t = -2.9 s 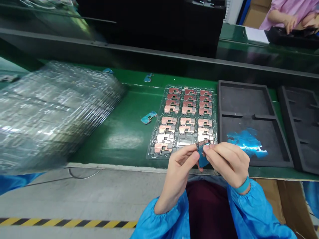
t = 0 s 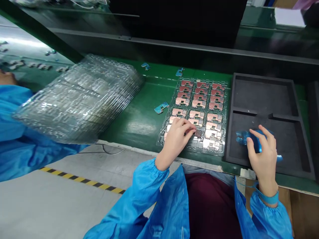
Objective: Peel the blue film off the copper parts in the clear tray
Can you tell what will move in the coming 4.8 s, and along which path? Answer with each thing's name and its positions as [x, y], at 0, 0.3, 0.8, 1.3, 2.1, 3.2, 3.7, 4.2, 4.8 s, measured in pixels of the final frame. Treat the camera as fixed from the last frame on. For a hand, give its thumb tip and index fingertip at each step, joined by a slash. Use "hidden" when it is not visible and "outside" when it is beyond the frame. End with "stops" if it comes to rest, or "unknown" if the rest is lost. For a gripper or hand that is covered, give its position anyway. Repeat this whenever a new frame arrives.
small copper-faced part: [179, 72] [179, 72] [179, 72] [190, 65] [224, 140] [224, 160] [221, 155] [219, 152] [213, 148]
blue protective film: hidden hidden hidden hidden [220, 140] [218, 158] [216, 157] [215, 157] [218, 163]
left hand: [194, 130]/[196, 132] [191, 135]/[193, 134] [183, 103]/[182, 105] [195, 70]/[192, 68] [218, 138]/[218, 135] [216, 155]/[216, 151] [215, 149]/[213, 143] [211, 143]/[214, 143] [211, 136]/[213, 139]
right hand: [249, 139]/[249, 132] [249, 139]/[249, 132] [255, 143]/[256, 136] [249, 139]/[246, 133] [230, 137]/[223, 135] [224, 146]/[224, 149] [226, 151]/[216, 150] [222, 163]/[213, 166] [229, 183]/[223, 193]

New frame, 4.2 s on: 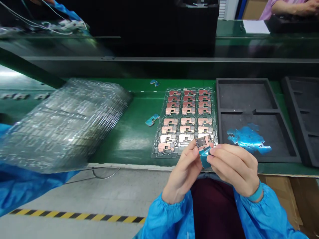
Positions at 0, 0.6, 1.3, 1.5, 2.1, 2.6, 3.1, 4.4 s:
small copper-faced part: [205, 150] [202, 147] [205, 141] [212, 144] [213, 144] [207, 142] [184, 145] [184, 147]
blue protective film: [205, 157] [210, 162] [251, 138] hidden hidden hidden hidden hidden
left hand: [200, 144]/[205, 144] [199, 138]/[202, 140] [202, 135]/[204, 138] [208, 138]/[208, 139] [215, 142]/[212, 143] [206, 147]/[203, 144] [179, 144]/[183, 144] unknown
right hand: [213, 161]/[204, 165] [221, 177]/[217, 188] [247, 134]/[245, 129] [223, 145]/[220, 136] [216, 141]/[218, 144] [207, 148]/[211, 143] [224, 142]/[223, 131] [210, 151]/[202, 146]

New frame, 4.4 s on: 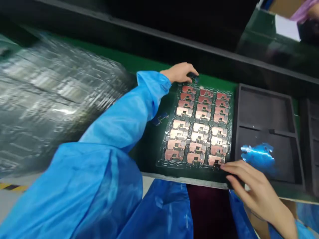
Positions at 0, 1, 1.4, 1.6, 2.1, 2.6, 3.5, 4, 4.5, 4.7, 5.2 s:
small copper-faced part: [160, 119] [160, 119] [160, 119] [160, 119] [160, 119] [160, 119] [160, 119] [160, 119] [160, 119] [156, 117] [213, 157]
clear plastic tray: hidden hidden hidden hidden [49, 93] outside [194, 131] [198, 129] [198, 129] [198, 131] [196, 129]
right hand: [233, 178]/[224, 170] [205, 161]/[199, 149] [211, 153]/[205, 143] [214, 156]/[207, 145] [218, 171]/[205, 157] [164, 171]/[151, 169] [225, 127]/[229, 117] [223, 134]/[230, 121] [224, 134]/[227, 121] [223, 135]/[228, 121] [220, 159]/[218, 151]

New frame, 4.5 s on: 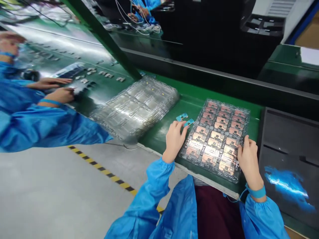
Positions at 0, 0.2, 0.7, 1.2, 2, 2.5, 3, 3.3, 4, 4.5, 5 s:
small copper-faced part: [188, 123] [188, 123] [230, 157] [254, 174] [257, 182] [254, 180] [251, 174] [249, 170] [243, 164] [247, 166] [251, 170]
blue protective film: hidden hidden [229, 156] [250, 173] [252, 182] [249, 180] [248, 178] [246, 176] [251, 181] [288, 175] hidden
left hand: [187, 128]/[187, 124] [188, 125]/[186, 123] [226, 162]/[227, 155] [252, 172]/[252, 170] [251, 182]/[247, 178] [251, 178]/[245, 176] [245, 169]/[242, 171] [245, 165]/[243, 167] [240, 157]/[243, 155] [242, 159]/[244, 161] [246, 161]/[250, 165]
right hand: [241, 145]/[245, 134] [239, 145]/[246, 134] [235, 159]/[233, 152] [258, 169]/[255, 166] [258, 174]/[257, 173] [256, 174]/[252, 173] [258, 186]/[248, 183] [254, 189]/[248, 187] [259, 198]/[257, 203] [292, 176]/[291, 169] [261, 187]/[266, 182]

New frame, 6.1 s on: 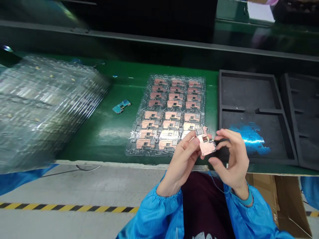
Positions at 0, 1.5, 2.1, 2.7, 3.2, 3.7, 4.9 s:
small copper-faced part: [205, 141] [209, 143] [209, 145] [208, 143] [208, 145] [207, 136] [195, 84]
left hand: [203, 136]/[205, 136] [208, 140]/[205, 147] [209, 141]/[206, 148] [207, 141]/[205, 148] [209, 141]/[205, 148] [211, 144]/[210, 145] [193, 83]/[194, 85]
right hand: [208, 153]/[215, 135] [211, 136]/[210, 144] [212, 132]/[211, 146] [208, 136]/[211, 145] [212, 130]/[213, 147] [212, 135]/[211, 139] [226, 134]/[221, 129]

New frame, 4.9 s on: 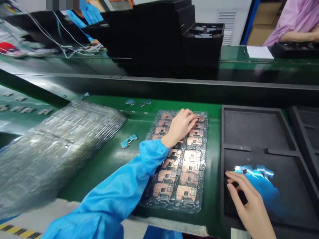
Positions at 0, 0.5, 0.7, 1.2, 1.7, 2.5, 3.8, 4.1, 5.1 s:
small copper-faced part: [146, 104] [146, 104] [151, 110] [173, 143] [196, 195] [197, 209] [191, 217] [187, 218] [189, 199]
blue protective film: hidden hidden hidden [173, 142] [196, 191] [198, 204] [192, 223] [190, 229] [248, 205]
left hand: [196, 120]/[198, 120] [178, 116]/[181, 110] unknown

